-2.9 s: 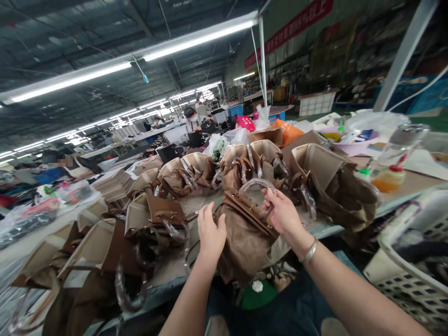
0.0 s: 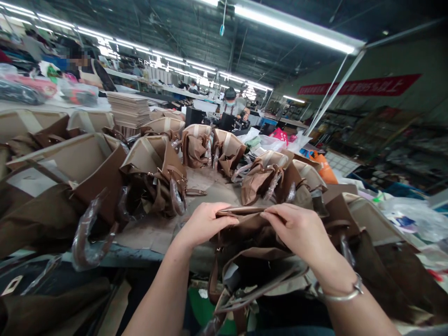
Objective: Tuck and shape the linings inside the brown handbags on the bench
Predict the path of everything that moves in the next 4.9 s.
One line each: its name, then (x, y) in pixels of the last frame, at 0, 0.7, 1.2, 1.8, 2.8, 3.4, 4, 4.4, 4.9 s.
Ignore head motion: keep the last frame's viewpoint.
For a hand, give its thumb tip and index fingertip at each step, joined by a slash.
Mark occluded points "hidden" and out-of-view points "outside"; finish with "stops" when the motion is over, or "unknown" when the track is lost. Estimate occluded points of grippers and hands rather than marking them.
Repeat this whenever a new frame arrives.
brown handbag with fabric lining: (252, 261) (258, 257) (262, 256) (270, 260) (270, 269) (271, 272) (277, 267) (272, 264) (269, 263)
left hand: (237, 220)/(236, 222) (239, 209)/(241, 205) (240, 207)/(243, 199) (252, 211)/(248, 210) (258, 216)/(253, 213) (261, 210)/(249, 218) (264, 208)/(256, 214) stops
right hand: (266, 213)/(265, 215) (267, 204)/(275, 210) (270, 204)/(274, 209) (278, 205)/(280, 209) (279, 205)/(277, 206) (280, 204)/(279, 205) (306, 212)/(300, 201) (296, 205)/(292, 203) (295, 203)/(290, 205)

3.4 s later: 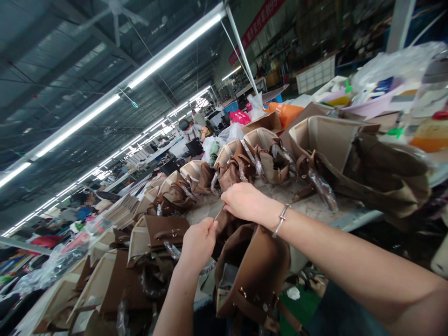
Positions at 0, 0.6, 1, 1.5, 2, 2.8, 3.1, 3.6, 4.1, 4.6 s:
brown handbag with fabric lining: (251, 266) (249, 260) (250, 258) (249, 258) (249, 254) (252, 243) (251, 244) (249, 249) (254, 246) (258, 243)
left hand: (215, 222)/(215, 233) (222, 215)/(217, 226) (224, 215)/(221, 227) (224, 216)/(223, 223) (232, 202)/(232, 207) unknown
right hand: (225, 205)/(229, 204) (240, 197)/(232, 192) (236, 195)/(236, 194) (236, 193)/(237, 195) (236, 195)/(237, 195) (258, 196)/(253, 192) (253, 206)/(248, 195) (246, 223)/(248, 188) (252, 218)/(253, 183) (262, 200)/(266, 170)

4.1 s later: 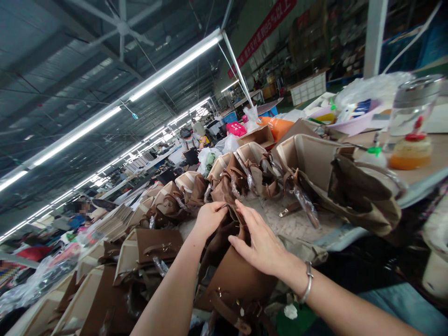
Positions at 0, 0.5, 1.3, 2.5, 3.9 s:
brown handbag with fabric lining: (234, 268) (243, 263) (240, 265) (232, 259) (229, 258)
right hand: (235, 237)/(236, 202) (247, 218)/(251, 188) (243, 223)/(246, 194) (264, 224)/(244, 207) (242, 217)/(241, 220)

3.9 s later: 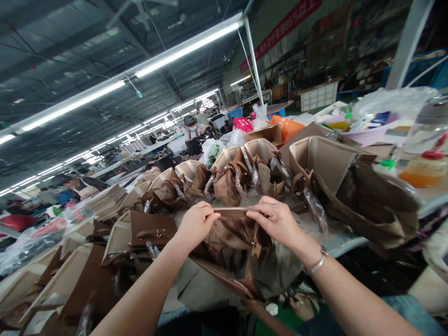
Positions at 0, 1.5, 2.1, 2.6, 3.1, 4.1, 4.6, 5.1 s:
brown handbag with fabric lining: (231, 252) (229, 246) (229, 246) (238, 248) (235, 234) (234, 247) (230, 250) (228, 257)
left hand: (218, 214)/(215, 221) (219, 211)/(216, 218) (218, 209)/(215, 217) (221, 210)/(218, 215) (224, 210)/(219, 215) (219, 206)/(217, 212) (219, 210)/(213, 215) (207, 209)/(206, 214)
right hand: (250, 212)/(247, 215) (240, 209)/(244, 215) (235, 218)/(234, 204) (240, 210)/(242, 214) (234, 213)/(231, 214) (230, 210)/(232, 206) (225, 204)/(232, 207) (225, 209)/(233, 212)

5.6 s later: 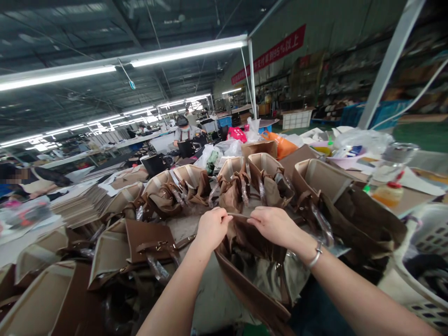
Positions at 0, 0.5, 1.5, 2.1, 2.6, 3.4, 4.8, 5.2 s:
brown handbag with fabric lining: (255, 266) (255, 264) (239, 270) (243, 276) (243, 275) (238, 273) stops
left hand: (230, 217)/(227, 223) (230, 214)/(227, 221) (196, 236)/(207, 208) (231, 230)/(231, 227) (230, 222)/(226, 226) (222, 229)/(227, 222) (222, 223)/(220, 228) (221, 230)/(219, 221)
right hand: (249, 220)/(258, 225) (248, 219)/(254, 224) (239, 226)/(245, 227) (240, 227)/(246, 231) (237, 230)/(246, 231) (234, 221)/(237, 224) (230, 220)/(233, 220) (229, 218)/(232, 221)

